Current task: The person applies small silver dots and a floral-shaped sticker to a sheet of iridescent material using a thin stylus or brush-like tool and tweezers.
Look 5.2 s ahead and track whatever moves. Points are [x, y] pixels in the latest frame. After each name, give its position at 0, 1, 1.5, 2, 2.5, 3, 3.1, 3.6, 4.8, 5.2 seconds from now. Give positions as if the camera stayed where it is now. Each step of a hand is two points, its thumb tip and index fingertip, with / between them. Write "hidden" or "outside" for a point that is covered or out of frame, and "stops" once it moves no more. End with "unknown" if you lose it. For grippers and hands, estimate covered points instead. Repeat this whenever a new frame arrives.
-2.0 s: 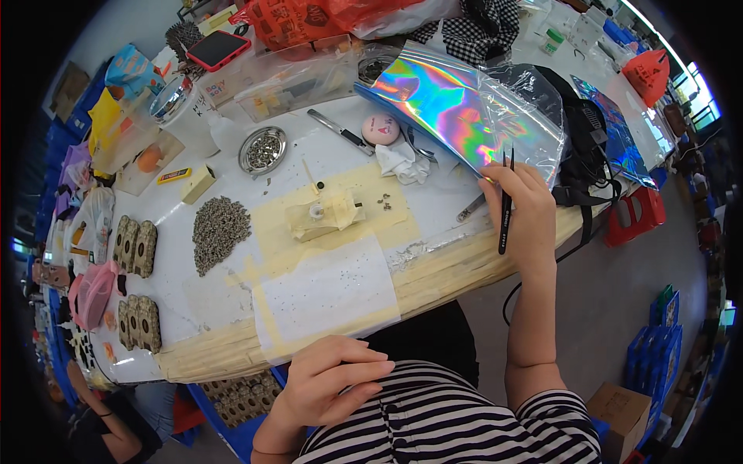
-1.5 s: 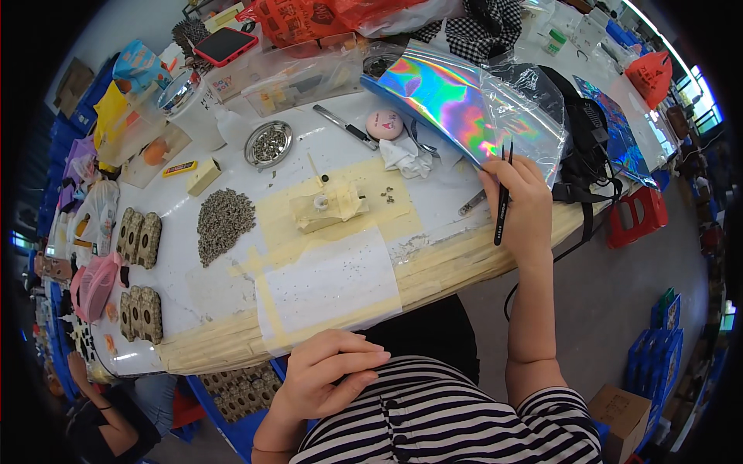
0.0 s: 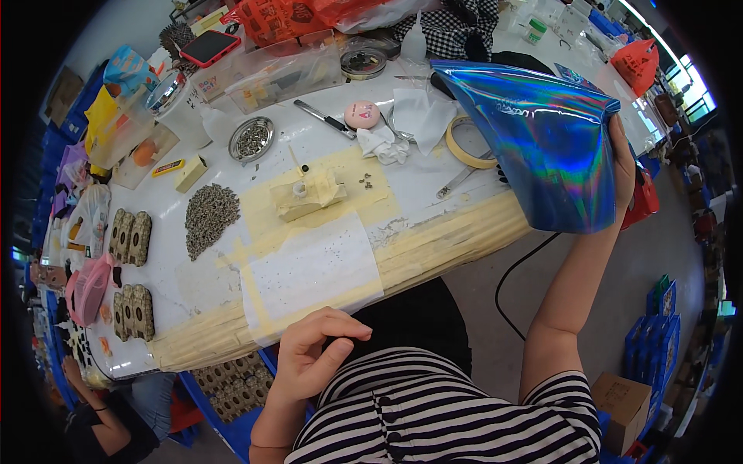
iridescent sheet with clear film: [543, 139] [534, 262] [526, 240] [353, 373] [303, 306] [265, 308] [269, 304] [265, 305] [250, 328] [266, 302]
black tweezers: hidden [653, 183] [629, 133] [561, 251] [410, 197] [336, 330] [337, 327] [337, 329] [348, 334] [330, 335]
left hand: [349, 341]/[363, 329] [442, 237]/[461, 216] [425, 266]/[438, 221] [346, 396]/[358, 345] [253, 321]/[269, 294] [223, 299]/[244, 278] [219, 295]/[241, 278] [213, 294]/[234, 279] [214, 316]/[234, 295] [209, 285]/[234, 275]
right hand: [614, 137]/[608, 140] [646, 223]/[636, 216] [604, 161]/[600, 157] [532, 299]/[533, 275] [369, 202]/[362, 187] [326, 368]/[309, 306] [321, 345]/[306, 299] [315, 330]/[293, 304] [340, 375]/[323, 309] [311, 339]/[286, 314]

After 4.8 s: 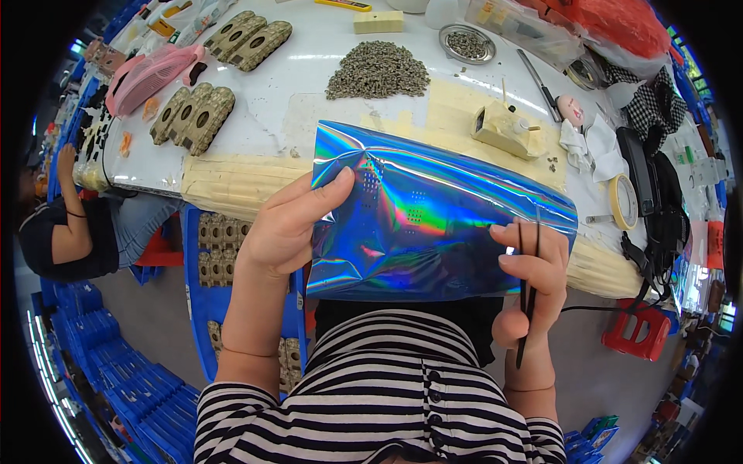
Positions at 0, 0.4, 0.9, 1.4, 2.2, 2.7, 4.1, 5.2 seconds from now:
iridescent sheet with clear film: [439, 218] [443, 198] [444, 195] [421, 207] [105, 115] [353, 106] [384, 153] [388, 153]
black tweezers: [527, 290] [460, 274] [456, 264] [606, 286] [624, 332] [605, 326] [514, 200] [521, 230]
left hand: [335, 171]/[374, 164] [357, 133]/[389, 144] [363, 131]/[393, 144] [295, 182]/[344, 161] unknown
right hand: [493, 328]/[500, 248] [423, 265]/[435, 224] [423, 257]/[434, 219] [603, 256]/[603, 229] [631, 307]/[625, 276] [608, 335]/[594, 286] [468, 211]/[470, 198] [478, 273]/[481, 217]

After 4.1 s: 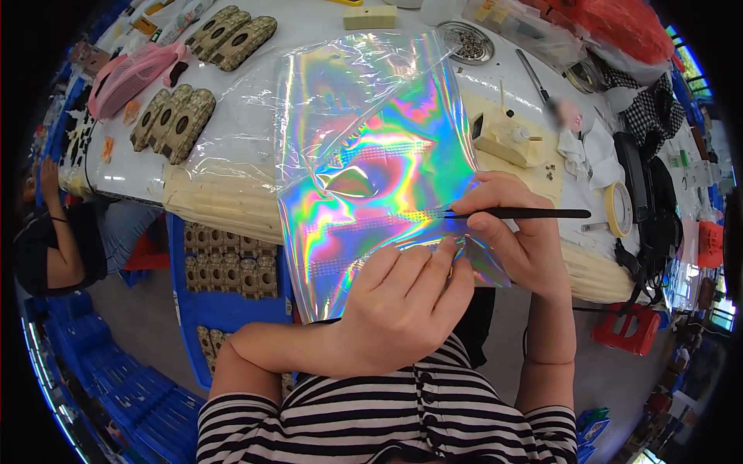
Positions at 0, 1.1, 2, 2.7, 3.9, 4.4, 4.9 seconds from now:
iridescent sheet with clear film: [374, 162] [378, 165] [375, 179] [382, 175] stops
black tweezers: [511, 213] [518, 250] [508, 277] [522, 247] [511, 216] stops
left hand: [452, 286]/[452, 263] [434, 277]/[446, 249] [402, 255]/[433, 232] [426, 258]/[442, 228] [424, 264]/[436, 234] [423, 266]/[433, 240] [427, 261]/[440, 233]
right hand: [462, 224]/[464, 210] [473, 294]/[478, 236] [471, 293]/[478, 260] [476, 252]/[481, 215] [468, 222]/[461, 207] stops

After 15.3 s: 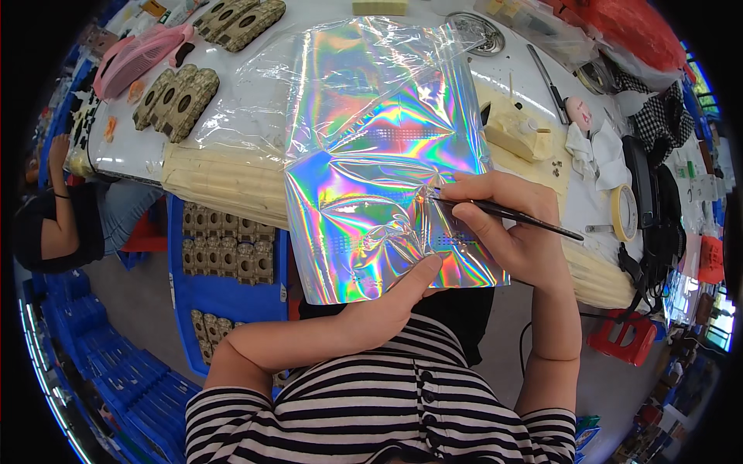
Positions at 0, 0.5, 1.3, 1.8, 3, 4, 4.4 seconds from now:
black tweezers: [505, 211] [509, 211] [506, 210] [508, 209] [500, 214] [501, 219] [558, 235]
right hand: [454, 212]/[453, 190] [457, 209]/[456, 190] [454, 210]/[453, 189] [458, 206]/[456, 188] [452, 215]/[452, 193] [451, 216]/[449, 197] [509, 253]/[502, 209]

